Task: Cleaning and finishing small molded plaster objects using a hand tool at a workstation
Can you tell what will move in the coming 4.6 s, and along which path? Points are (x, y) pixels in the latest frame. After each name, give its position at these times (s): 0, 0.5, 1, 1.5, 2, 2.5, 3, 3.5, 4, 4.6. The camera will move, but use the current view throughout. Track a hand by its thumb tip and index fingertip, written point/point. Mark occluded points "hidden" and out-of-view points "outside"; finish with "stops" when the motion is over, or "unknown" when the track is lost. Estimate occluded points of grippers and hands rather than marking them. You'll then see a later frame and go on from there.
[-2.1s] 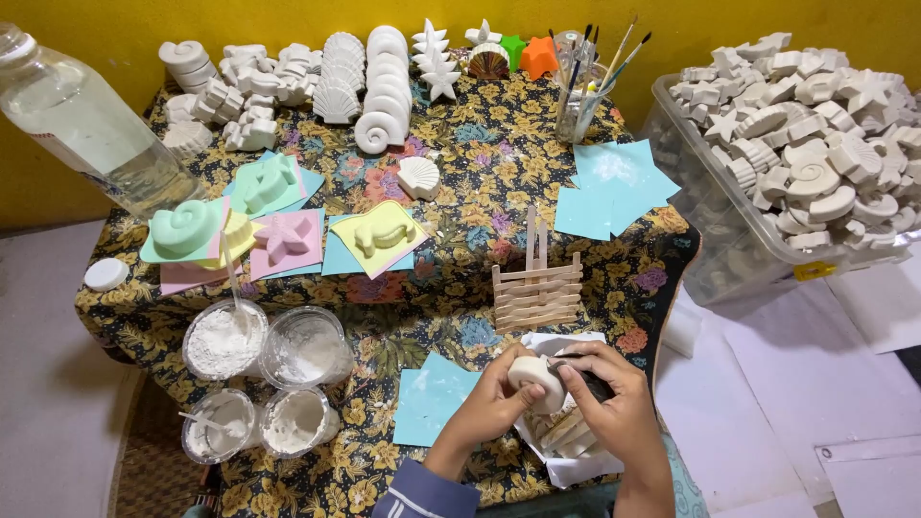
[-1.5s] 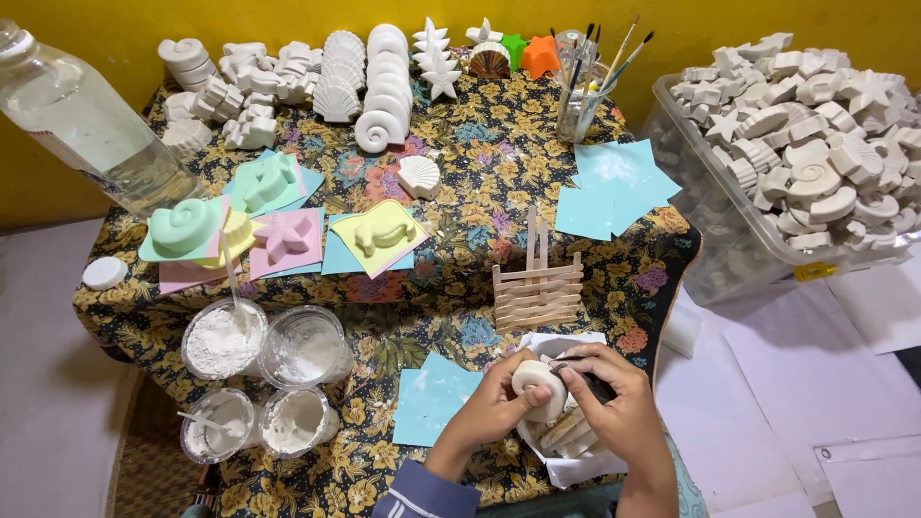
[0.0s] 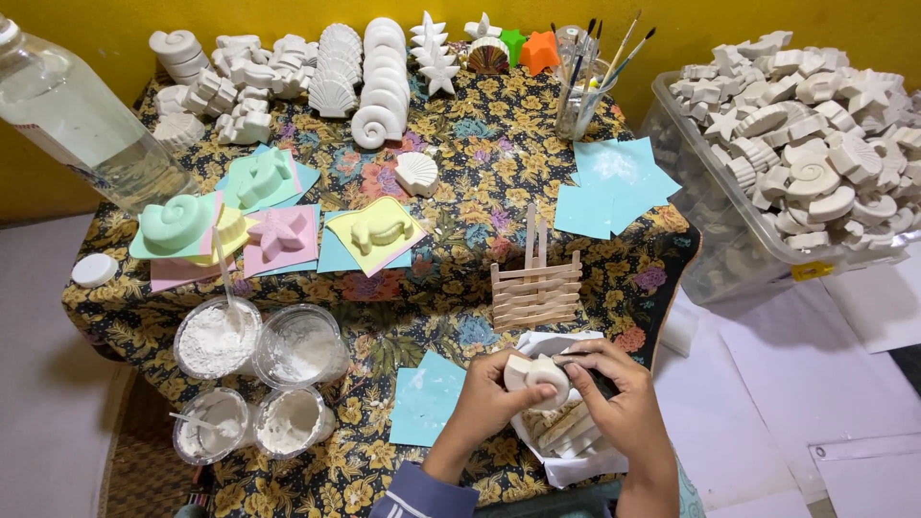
white plaster spiral shell: (537, 378) (537, 370) (537, 374) (542, 374) (538, 373) (534, 380) (536, 381) (531, 383) (532, 384) (525, 359)
folded dark gray sandpaper: (589, 374) (587, 373) (584, 375) (585, 374) (583, 354) (574, 365) (581, 368) (574, 368) (574, 368) (572, 356)
left hand: (555, 392)/(545, 376) (549, 383)/(534, 353) (542, 379)/(548, 333) (547, 385)/(546, 325) (546, 377)/(545, 347) (536, 375)/(553, 340) (533, 378)/(546, 347) (525, 370)/(537, 352) (528, 372)/(539, 358) (537, 370)/(521, 340)
right hand: (565, 369)/(555, 359) (564, 371)/(552, 359) (561, 372)/(551, 366) (559, 364)/(552, 362) (582, 357)/(582, 338) (560, 380)/(540, 372) (566, 379)/(553, 361) (554, 376)/(539, 361) (553, 369)/(542, 354) (560, 363)/(558, 334)

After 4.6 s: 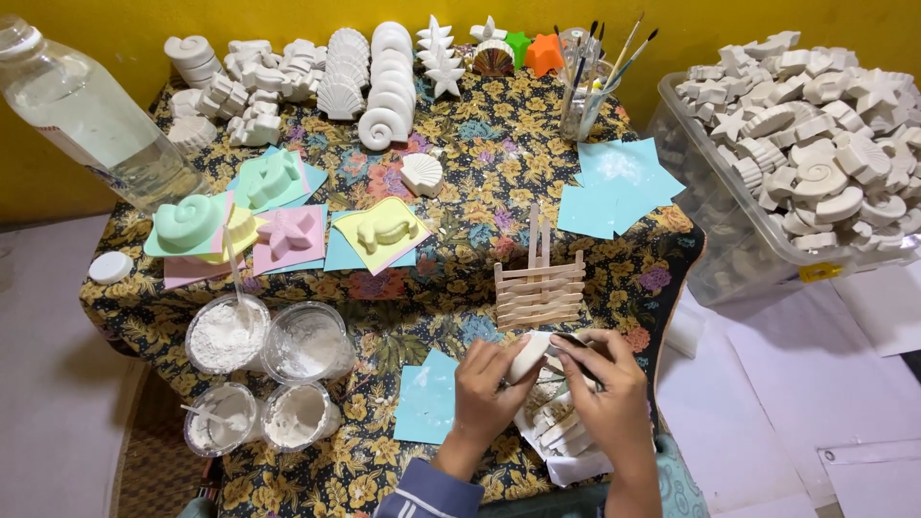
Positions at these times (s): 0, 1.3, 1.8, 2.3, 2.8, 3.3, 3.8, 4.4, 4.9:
white plaster spiral shell: (528, 357) (530, 365) (533, 357) (536, 364) (548, 361) (547, 370) (547, 372) (546, 365) (537, 349)
folded dark gray sandpaper: (574, 354) (570, 350) (570, 341) (573, 363) (575, 374) (578, 368) (579, 367) (590, 361) (595, 368)
left hand: (540, 368)/(524, 338) (531, 367)/(530, 343) (539, 367)/(529, 344) (541, 366)/(537, 345) (547, 368)/(545, 352) (543, 384)/(547, 360) (539, 386)/(539, 367) (550, 376)/(532, 360) (535, 346)/(520, 338)
right hand: (562, 361)/(560, 332) (558, 370)/(546, 342) (564, 362)/(551, 330) (555, 374)/(562, 359) (558, 382)/(564, 373) (573, 380)/(577, 369) (571, 382)/(576, 373) (581, 371)/(585, 351) (571, 372)/(593, 346)

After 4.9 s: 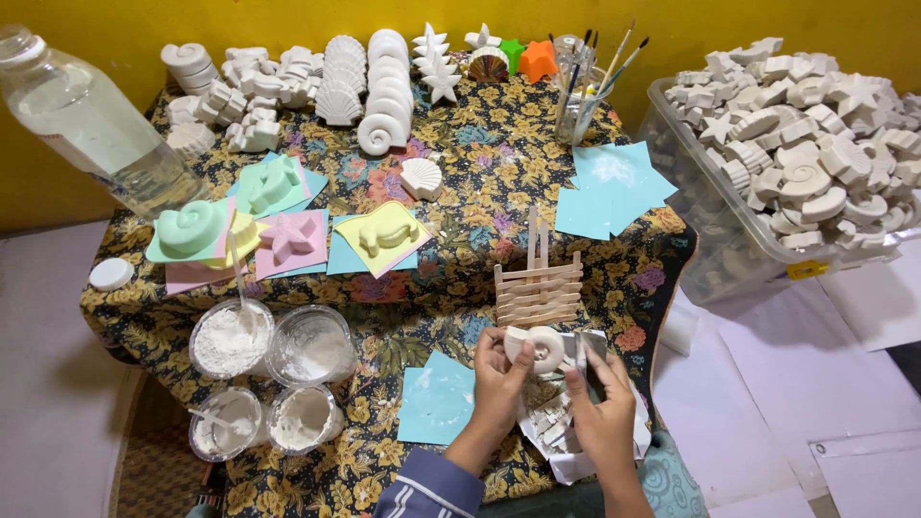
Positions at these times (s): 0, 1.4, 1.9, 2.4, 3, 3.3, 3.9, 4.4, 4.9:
white plaster spiral shell: (534, 348) (547, 372) (547, 376) (555, 372) (555, 371) (549, 367) (552, 367) (560, 370) (558, 374)
folded dark gray sandpaper: (590, 366) (577, 392) (584, 383) (571, 394) (579, 390) (593, 361) (585, 381) (596, 361) (597, 366)
left hand: (531, 345)/(516, 338) (557, 377)/(540, 376) (558, 385)/(542, 367) (555, 389)/(531, 372) (550, 390)/(536, 375) (551, 379)/(524, 362) (553, 386)/(544, 359) (555, 390)/(544, 380) (557, 393)/(545, 384)
right hand: (567, 370)/(588, 344) (550, 393)/(569, 387) (572, 385)/(583, 381) (550, 400)/(567, 401) (560, 395)/(576, 390) (584, 364)/(578, 352) (563, 389)/(573, 385) (587, 367)/(585, 346) (583, 374)/(580, 355)

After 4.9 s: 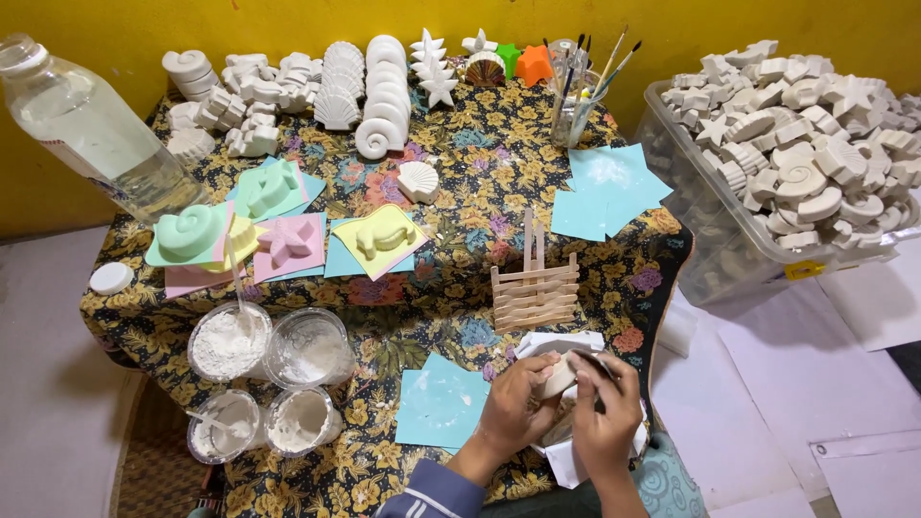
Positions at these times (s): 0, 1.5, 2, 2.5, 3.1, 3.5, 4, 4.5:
folded dark gray sandpaper: (596, 367) (591, 361) (590, 360) (579, 372) (592, 369) (574, 394) (585, 387) (572, 393)
left hand: (555, 394)/(543, 385) (543, 388)/(543, 367) (549, 387)/(541, 377) (552, 388)/(542, 380) (558, 386)/(539, 353) (557, 383)/(551, 357) (557, 380)/(547, 363) (558, 383)/(553, 355)
right hand: (581, 375)/(579, 356) (580, 369)/(586, 351) (578, 365)/(580, 346) (573, 377)/(576, 365) (583, 372)/(587, 366) (555, 395)/(568, 389) (567, 385)/(579, 380) (556, 394)/(569, 383)

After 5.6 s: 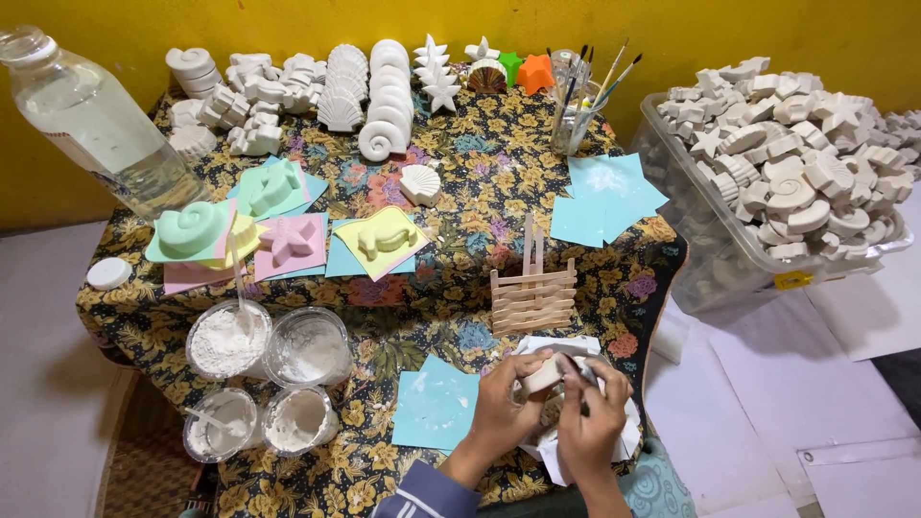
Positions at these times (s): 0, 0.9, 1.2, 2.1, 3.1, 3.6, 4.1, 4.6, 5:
white plaster spiral shell: (543, 374) (533, 363) (536, 357) (541, 357) (536, 354) (539, 361) (549, 367) (552, 373) (552, 375)
left hand: (548, 388)/(543, 364) (546, 376)/(529, 356) (529, 354)/(533, 334) (529, 360)/(535, 330) (506, 348)/(523, 339) (515, 346)/(532, 331) (533, 359)/(551, 356) (546, 370)/(562, 363) (548, 372)/(562, 360)
right hand: (569, 380)/(574, 370) (559, 365)/(551, 356) (570, 367)/(570, 351) (570, 377)/(580, 368) (585, 379)/(583, 361) (570, 381)/(570, 363) (548, 387)/(561, 376) (558, 379)/(567, 370) (558, 381)/(570, 377)

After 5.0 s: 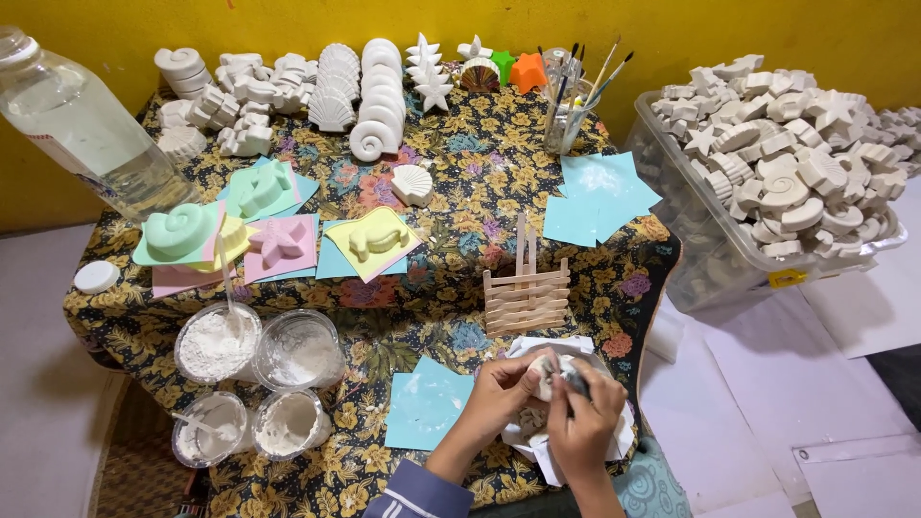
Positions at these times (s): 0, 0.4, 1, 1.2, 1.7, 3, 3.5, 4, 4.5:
white plaster spiral shell: (545, 376) (546, 377) (553, 396) (550, 383) (552, 373) (532, 348) (521, 335) (516, 355) (545, 388)
folded dark gray sandpaper: (571, 378) (582, 373) (593, 370) (593, 390) (572, 383) (555, 389) (579, 373) (564, 368) (579, 365)
left hand: (540, 373)/(556, 361) (540, 373)/(554, 358) (563, 410)/(562, 369) (558, 396)/(557, 364) (528, 363)/(548, 359) (521, 360)/(519, 331) (508, 348)/(510, 325) (508, 345)/(513, 339) (555, 393)/(552, 368)
right hand: (552, 381)/(563, 377) (564, 375)/(573, 368) (578, 373)/(575, 352) (570, 387)/(579, 382) (556, 382)/(568, 378) (535, 392)/(552, 389) (567, 380)/(567, 372) (578, 368)/(578, 336) (581, 368)/(556, 358)

